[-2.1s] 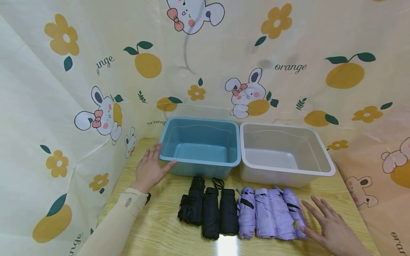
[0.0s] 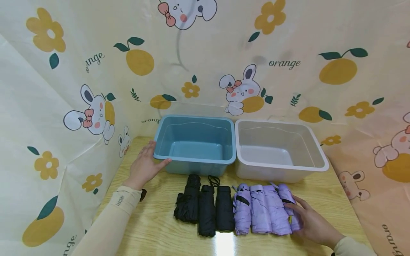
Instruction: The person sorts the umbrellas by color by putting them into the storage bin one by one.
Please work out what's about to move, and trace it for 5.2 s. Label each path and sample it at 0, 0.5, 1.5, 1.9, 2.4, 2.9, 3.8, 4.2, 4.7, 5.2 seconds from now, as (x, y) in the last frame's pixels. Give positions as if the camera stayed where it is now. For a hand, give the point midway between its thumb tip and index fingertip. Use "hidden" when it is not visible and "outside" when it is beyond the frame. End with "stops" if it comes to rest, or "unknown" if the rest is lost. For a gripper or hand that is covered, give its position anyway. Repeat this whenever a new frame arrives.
purple folded umbrella with yellow tag: (290, 207) (291, 207) (293, 208) (294, 210) (295, 210) (304, 210) (301, 167) (280, 145) (260, 141) (248, 146)
right hand: (292, 219) (292, 219) (295, 222) (296, 222) (297, 223) (307, 224) (307, 183) (285, 156) (263, 148) (252, 152)

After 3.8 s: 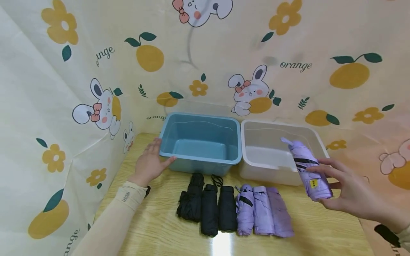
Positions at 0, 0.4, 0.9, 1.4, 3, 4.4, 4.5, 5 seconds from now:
purple folded umbrella with yellow tag: (309, 170) (289, 147) (267, 143) (254, 147) (249, 154) stops
right hand: (315, 187) (294, 159) (270, 150) (258, 153) (250, 159) (294, 220) (292, 220) (285, 217)

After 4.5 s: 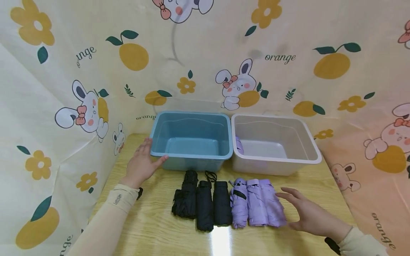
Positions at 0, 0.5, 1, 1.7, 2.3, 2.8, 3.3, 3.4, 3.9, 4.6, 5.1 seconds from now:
purple folded umbrella: (272, 203) (272, 203) (271, 203) (270, 202) (270, 203) (270, 203) (270, 203) (270, 203) (270, 202) (279, 203) (285, 201)
right hand: (284, 210) (278, 208) (274, 211) (272, 210) (271, 210) (272, 210) (271, 209) (272, 209) (273, 210) (283, 212) (290, 211)

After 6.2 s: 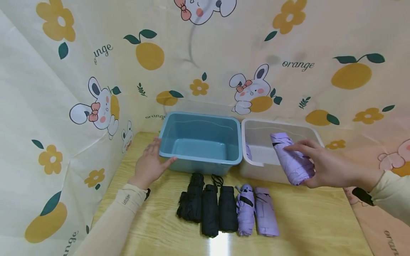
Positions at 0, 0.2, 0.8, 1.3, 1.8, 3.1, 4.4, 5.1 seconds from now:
purple folded umbrella: (292, 159) (283, 149) (270, 144) (263, 150) (257, 153) stops
right hand: (296, 168) (286, 156) (273, 150) (265, 155) (261, 160) (272, 152) (290, 220) (276, 219)

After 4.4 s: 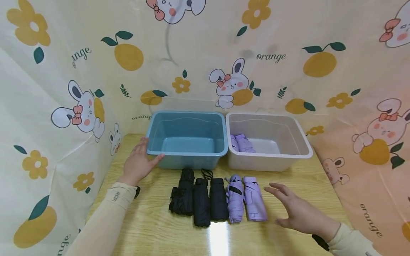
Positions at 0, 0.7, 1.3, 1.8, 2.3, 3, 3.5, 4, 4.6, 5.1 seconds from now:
purple folded umbrella: (254, 199) (254, 199) (253, 199) (253, 199) (252, 199) (252, 199) (252, 199) (252, 199) (257, 199) (263, 197)
right hand: (273, 204) (262, 204) (257, 207) (256, 207) (256, 207) (254, 208) (255, 209) (254, 208) (257, 209) (266, 209)

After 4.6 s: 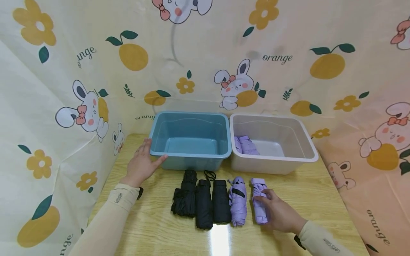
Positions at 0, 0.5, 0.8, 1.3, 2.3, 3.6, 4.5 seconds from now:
purple folded umbrella: (260, 201) (267, 200) (274, 196) (283, 178) (273, 134) (266, 141) (259, 145)
right hand: (261, 212) (270, 213) (277, 210) (288, 191) (279, 144) (269, 146) (263, 153)

